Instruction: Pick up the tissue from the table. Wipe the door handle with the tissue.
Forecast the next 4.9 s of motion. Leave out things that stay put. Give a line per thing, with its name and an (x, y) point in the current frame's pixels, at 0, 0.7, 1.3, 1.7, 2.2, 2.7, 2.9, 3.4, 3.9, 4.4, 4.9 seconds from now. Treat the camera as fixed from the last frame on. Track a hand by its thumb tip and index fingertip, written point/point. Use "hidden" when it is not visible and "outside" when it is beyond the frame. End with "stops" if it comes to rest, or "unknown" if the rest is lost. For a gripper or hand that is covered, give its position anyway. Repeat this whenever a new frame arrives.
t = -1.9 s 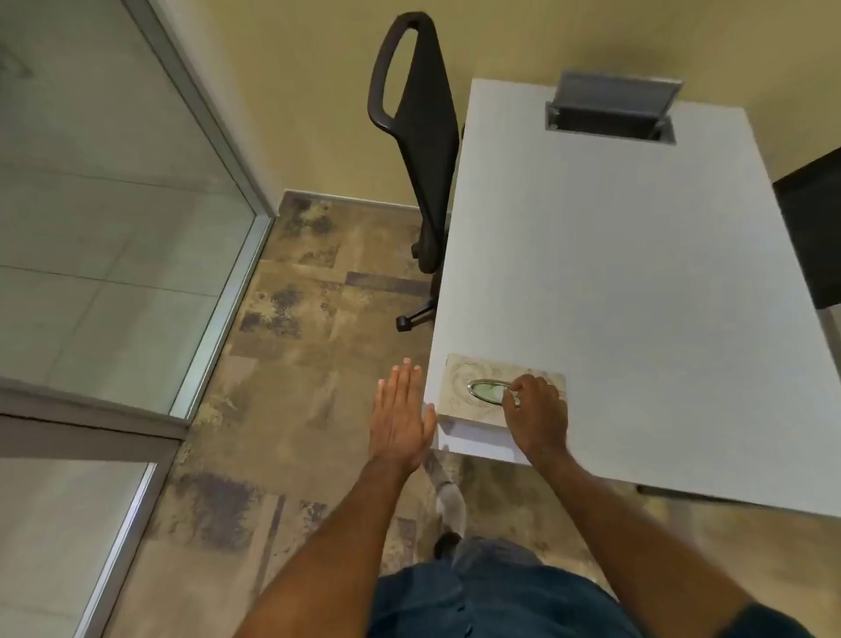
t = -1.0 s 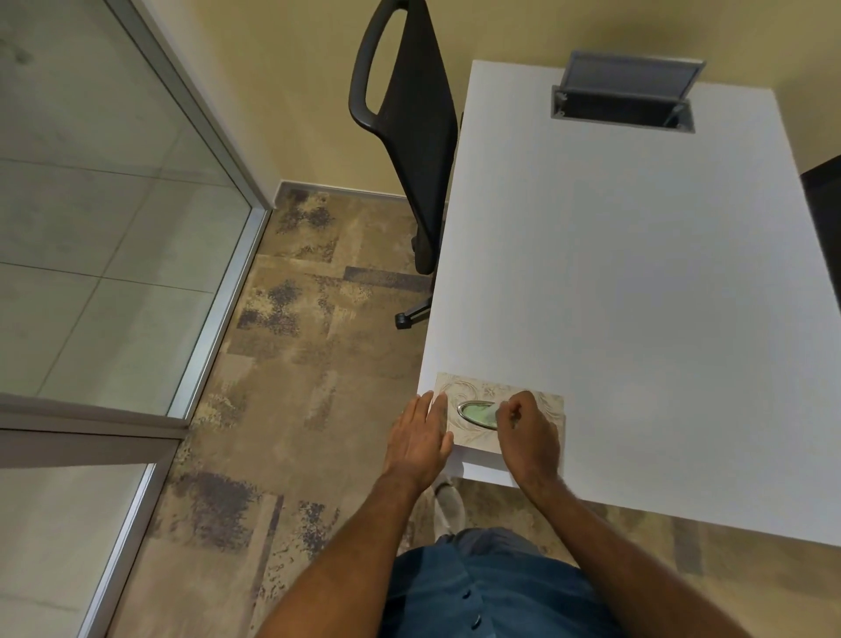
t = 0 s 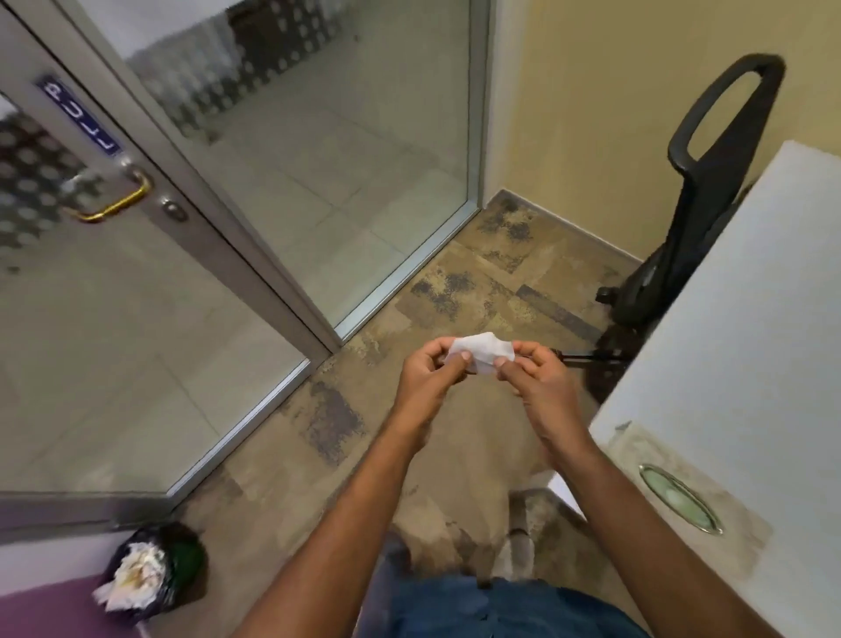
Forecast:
white paper tissue: (481, 350) (112, 300) (52, 218) (60, 219) (42, 217) (49, 219) (51, 219) (53, 218) (54, 216) (63, 221) (52, 214)
left hand: (461, 355)/(464, 349) (99, 306)/(102, 300) (56, 237)/(54, 238) (71, 234)/(68, 233) (4, 205)/(2, 201) outside outside outside stops
right hand: (490, 356)/(493, 346) (137, 291)/(123, 287) (50, 204)/(38, 197) (51, 207)/(64, 201) (51, 219)/(72, 219) (52, 218)/(81, 221) (61, 214)/(75, 211) (50, 214)/(69, 219) (62, 218)/(75, 221) (94, 221)/(66, 205) (53, 211)/(78, 219)

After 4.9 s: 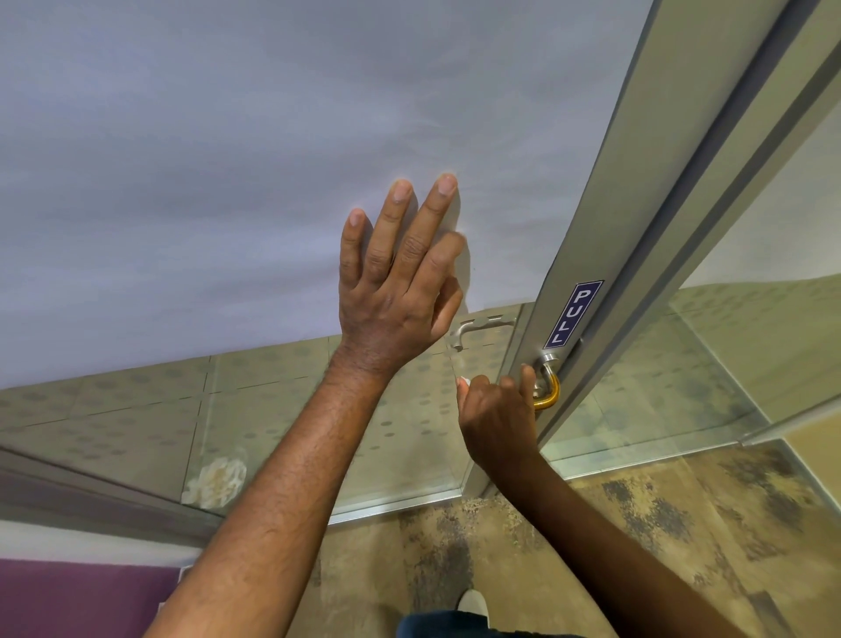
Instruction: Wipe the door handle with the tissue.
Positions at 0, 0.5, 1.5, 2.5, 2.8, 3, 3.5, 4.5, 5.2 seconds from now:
white paper tissue: (464, 383) (495, 412) (507, 411) (485, 411) (527, 406) (512, 411) (524, 406) (540, 385) (538, 384)
right hand: (468, 382)/(484, 403) (513, 414)/(508, 409) (542, 410)/(522, 400) (505, 414)/(501, 402) (549, 406)/(538, 393) (519, 410)/(521, 397) (530, 414)/(535, 395) (544, 375)/(536, 402) (554, 379)/(531, 383)

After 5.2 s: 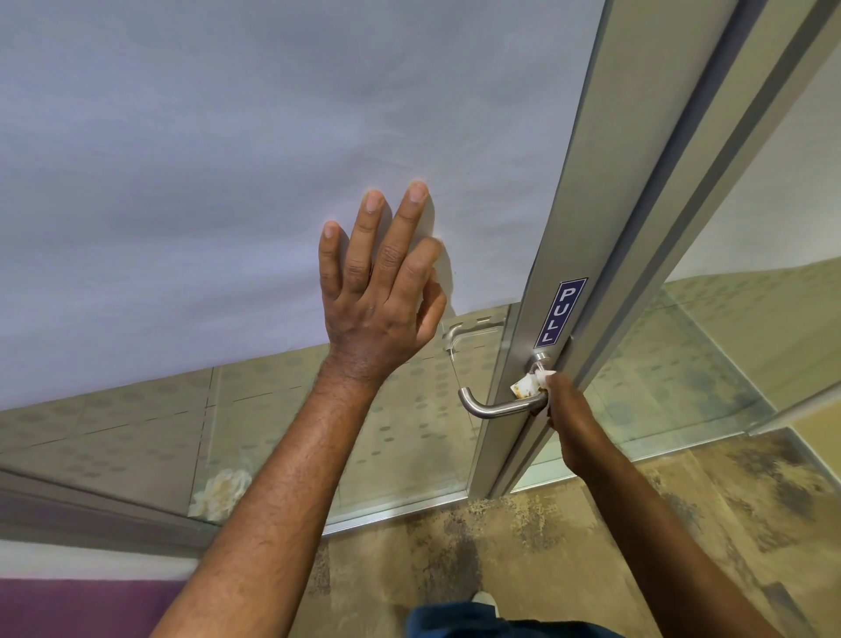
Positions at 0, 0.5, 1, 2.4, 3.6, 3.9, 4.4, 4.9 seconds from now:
white paper tissue: (531, 383) (533, 383) (536, 383) (538, 387) (528, 399) (517, 408) (464, 391) (475, 410)
right hand: (546, 377)/(524, 383) (538, 365)/(534, 388) (550, 365)/(529, 376) (547, 373)/(525, 380) (534, 414)/(528, 388) (524, 417)/(516, 398) (466, 402)/(474, 412) (490, 436)/(480, 396)

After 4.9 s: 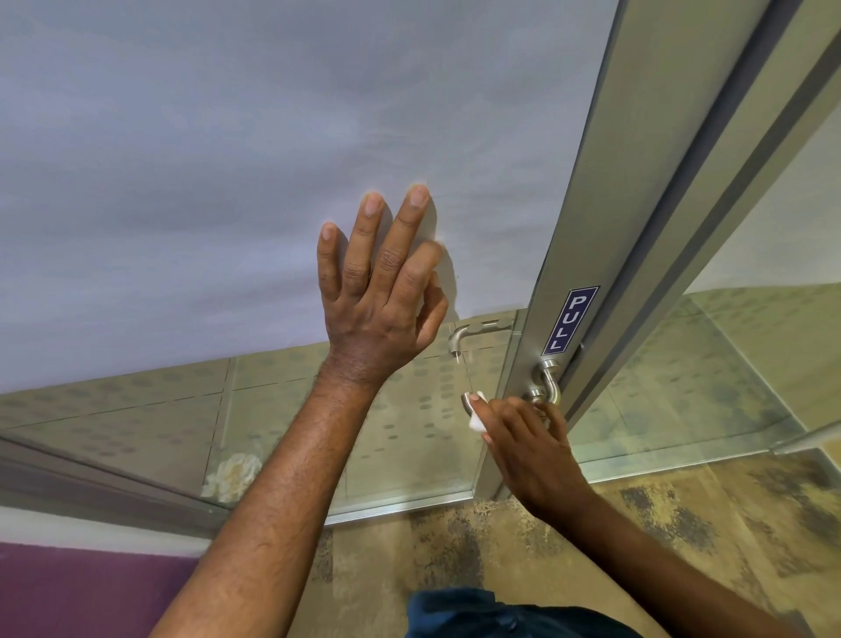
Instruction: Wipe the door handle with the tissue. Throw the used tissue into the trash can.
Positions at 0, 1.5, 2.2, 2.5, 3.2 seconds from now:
white paper tissue: (477, 416) (470, 436) (139, 572) (91, 629) outside
left hand: (418, 269)/(423, 250) (325, 392)/(342, 354) outside/(48, 621) outside outside
right hand: (492, 443)/(484, 402) (482, 446)/(484, 429) (144, 581)/(139, 568) (95, 630)/(98, 619) (97, 636)/(95, 634)

